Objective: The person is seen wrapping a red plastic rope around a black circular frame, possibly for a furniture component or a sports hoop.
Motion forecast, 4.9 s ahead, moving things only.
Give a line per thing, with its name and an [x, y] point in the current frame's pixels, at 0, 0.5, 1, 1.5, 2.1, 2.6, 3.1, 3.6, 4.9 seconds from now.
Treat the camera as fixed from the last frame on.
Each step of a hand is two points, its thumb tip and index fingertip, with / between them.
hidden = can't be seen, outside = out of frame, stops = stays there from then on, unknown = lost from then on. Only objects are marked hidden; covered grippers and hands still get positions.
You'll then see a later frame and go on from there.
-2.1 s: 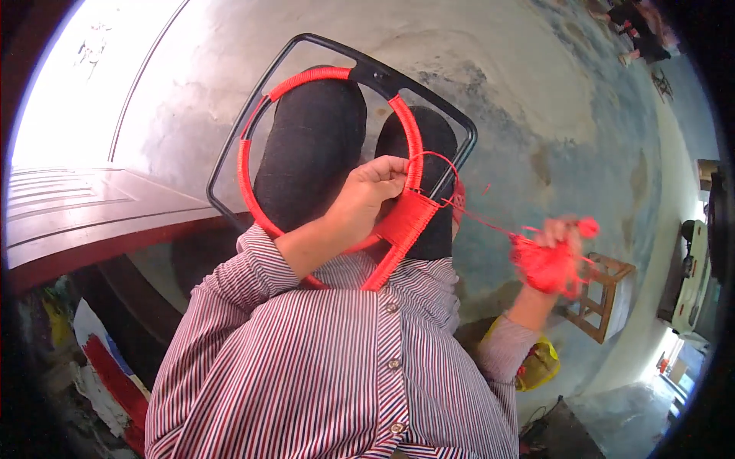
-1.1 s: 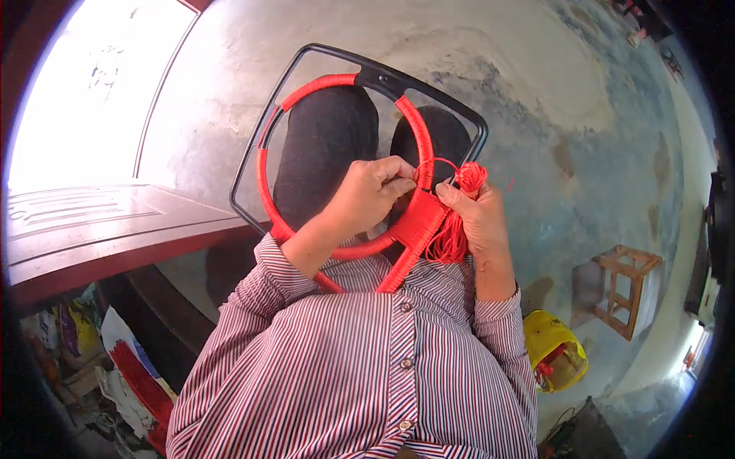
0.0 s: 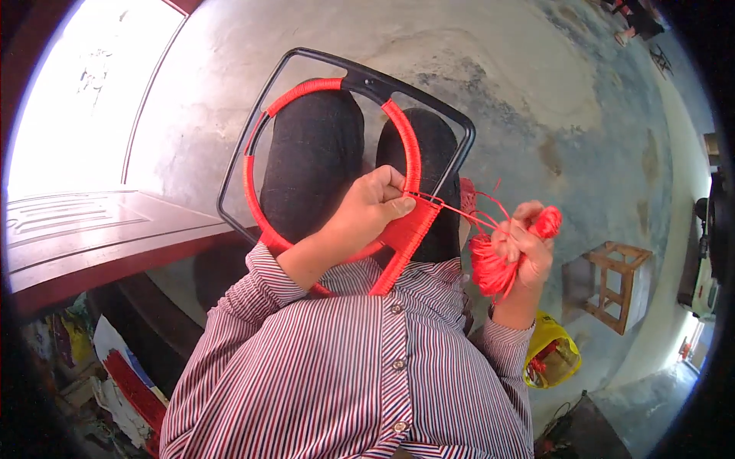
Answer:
bundle of red plastic rope: [509, 250] [603, 260] [449, 256] [403, 193] [556, 236] [476, 229] [477, 237] [472, 246] [380, 140]
left hand: [411, 203]/[410, 192] [408, 180]/[417, 185] [393, 163]/[429, 182] [409, 200]/[399, 176] [382, 154]/[408, 158] [402, 188]/[421, 181] [406, 191]/[420, 184] [402, 198]/[418, 186] [397, 199]/[415, 172]
right hand: [513, 228]/[517, 214] [624, 246]/[618, 242] [430, 240]/[433, 206] [406, 203]/[406, 163] [572, 211]/[563, 211] [462, 213]/[465, 220] [473, 213]/[475, 222] [464, 225]/[466, 236] [422, 207]/[432, 189]

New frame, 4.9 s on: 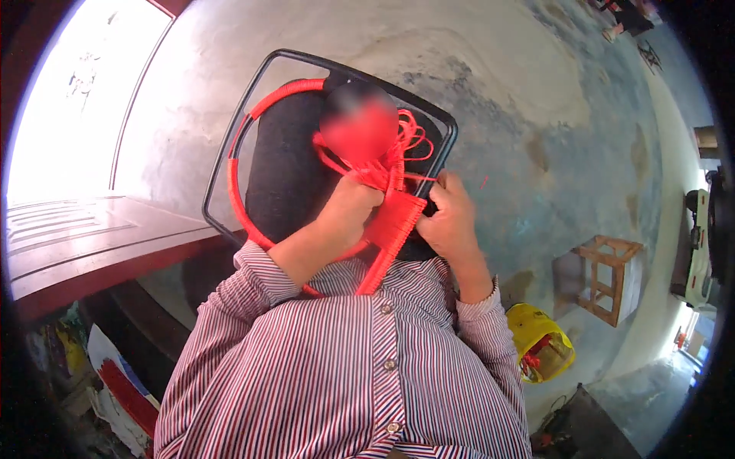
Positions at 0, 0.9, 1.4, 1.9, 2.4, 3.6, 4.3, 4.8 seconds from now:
black metal frame with red-wrapped ring: [394, 219] [399, 220] [398, 218] [398, 226] [396, 218] [381, 181] [384, 200] [384, 205]
bundle of red plastic rope: [365, 140] [505, 236] [525, 252] [521, 272] [483, 247] [533, 262] [467, 141] [406, 116]
left hand: [383, 199]/[401, 172] [386, 181]/[410, 181] [388, 173]/[407, 181] [411, 211]/[420, 198] [416, 181]/[422, 193] [396, 146]/[398, 156] [373, 160]/[380, 139] [378, 153]/[395, 134]
right hand: [408, 206]/[418, 189] [507, 206]/[510, 193] [537, 228]/[541, 219] [558, 237]/[557, 232] [486, 243]/[485, 213] [556, 235]/[548, 242] [461, 139]/[461, 129] [452, 151]/[468, 139]

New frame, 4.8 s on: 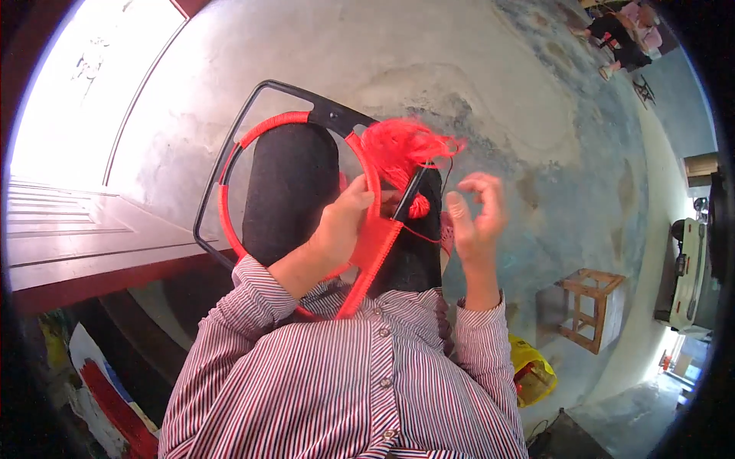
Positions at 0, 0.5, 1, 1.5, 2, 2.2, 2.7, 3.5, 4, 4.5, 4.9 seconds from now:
black metal frame with red-wrapped ring: [374, 242] [374, 248] [376, 250] [373, 240] [366, 258] [370, 257] [370, 235] [369, 242] stops
bundle of red plastic rope: [402, 155] [505, 262] [439, 242] [493, 254] [409, 219] [417, 190] [517, 275] [441, 199] [396, 150] [441, 200] [501, 252]
left hand: [372, 192]/[390, 172] [400, 216]/[398, 222] [405, 216]/[402, 223] [398, 207]/[392, 211] [394, 229]/[390, 232] [398, 226]/[394, 230] [393, 203]/[389, 201] [363, 201]/[364, 162] [368, 182]/[389, 170] [396, 207]/[397, 210] [397, 210]/[395, 217]
right hand: [445, 195]/[462, 182] [541, 261]/[537, 233] [426, 240]/[431, 225] [496, 234]/[496, 218] [409, 204]/[421, 163] [408, 186]/[415, 158] [546, 257]/[535, 238] [443, 185]/[442, 166] [445, 192]/[454, 181] [469, 200]/[458, 181] [532, 263]/[530, 254]

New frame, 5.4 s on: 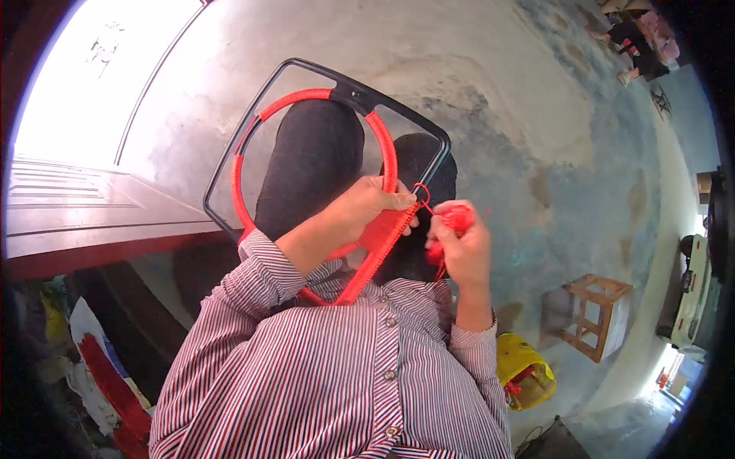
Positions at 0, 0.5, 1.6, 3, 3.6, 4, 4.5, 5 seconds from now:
black metal frame with red-wrapped ring: [385, 229] [383, 221] [371, 244] [374, 213] [373, 219] stops
bundle of red plastic rope: [448, 227] [545, 259] [419, 172] [478, 278] [450, 162] [431, 140] [451, 190] [537, 275]
left hand: [414, 196]/[412, 204] [410, 186]/[409, 193] [405, 213]/[401, 219] [399, 169]/[408, 182] [374, 169]/[382, 146] [375, 163]/[398, 168] [400, 182]/[409, 191] [405, 191]/[406, 198]
right hand: [433, 221]/[438, 210] [571, 229]/[567, 229] [417, 176]/[421, 142] [472, 269]/[474, 276] [452, 163]/[458, 149] [440, 162]/[475, 138] [475, 203]/[476, 187] [566, 246]/[569, 240]

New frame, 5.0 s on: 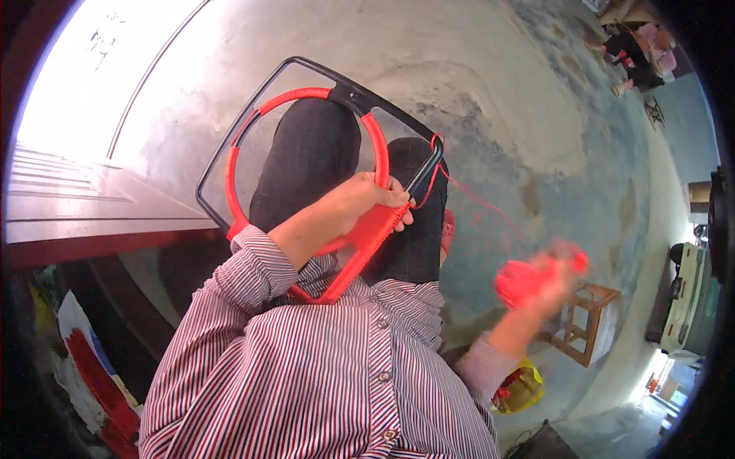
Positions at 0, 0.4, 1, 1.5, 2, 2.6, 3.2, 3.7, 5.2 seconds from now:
black metal frame with red-wrapped ring: [377, 226] [377, 227] [373, 218] [358, 245] [374, 223] [375, 226] [373, 224] [369, 229] [375, 230]
bundle of red plastic rope: [531, 278] [474, 241] [503, 262] [418, 181] [484, 270] [440, 233] [476, 217] [432, 156] [463, 272]
left hand: [406, 195]/[407, 202] [407, 191]/[409, 202] [401, 184]/[401, 191] [394, 214]/[390, 220] [403, 187]/[401, 196] [404, 194]/[400, 199] [393, 193]/[404, 189] [378, 164]/[399, 167] [409, 197]/[408, 203]
right hand: [558, 250]/[562, 245] [467, 231]/[475, 225] [517, 256]/[523, 230] [415, 170]/[430, 142] [506, 274]/[500, 262] [424, 226]/[426, 222] [483, 202]/[482, 201] [467, 173]/[484, 167] [460, 258]/[466, 246]

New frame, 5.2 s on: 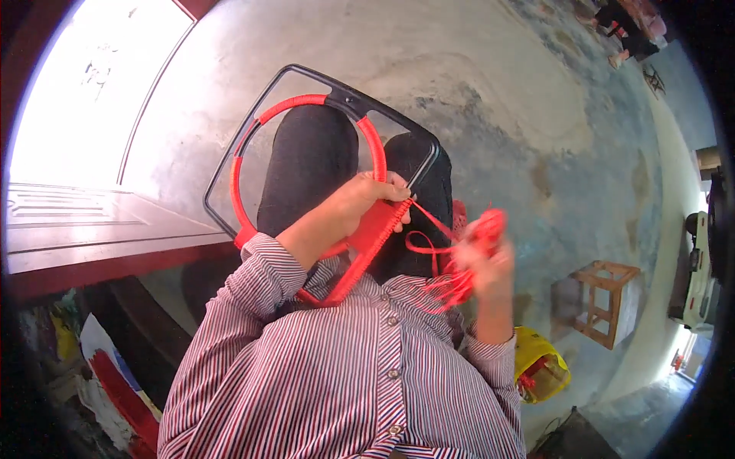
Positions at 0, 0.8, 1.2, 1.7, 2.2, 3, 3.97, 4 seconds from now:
black metal frame with red-wrapped ring: [378, 225] [367, 239] [375, 207] [376, 197] [379, 217] [375, 224] [364, 232] [364, 233]
bundle of red plastic rope: [469, 259] [421, 167] [472, 251] [506, 278] [413, 164] [503, 262] [413, 179] [411, 176]
left hand: [408, 190]/[407, 195] [401, 204]/[398, 208] [400, 168]/[394, 175] [394, 157]/[394, 161] [381, 170]/[378, 131] [406, 188]/[408, 194] [400, 195]/[397, 204] [400, 196]/[397, 205]
right hand: [465, 245]/[470, 233] [408, 174]/[413, 144] [488, 230]/[484, 213] [516, 255]/[511, 259] [414, 163]/[414, 148] [543, 260]/[532, 236] [414, 178]/[420, 148] [414, 169]/[421, 139]

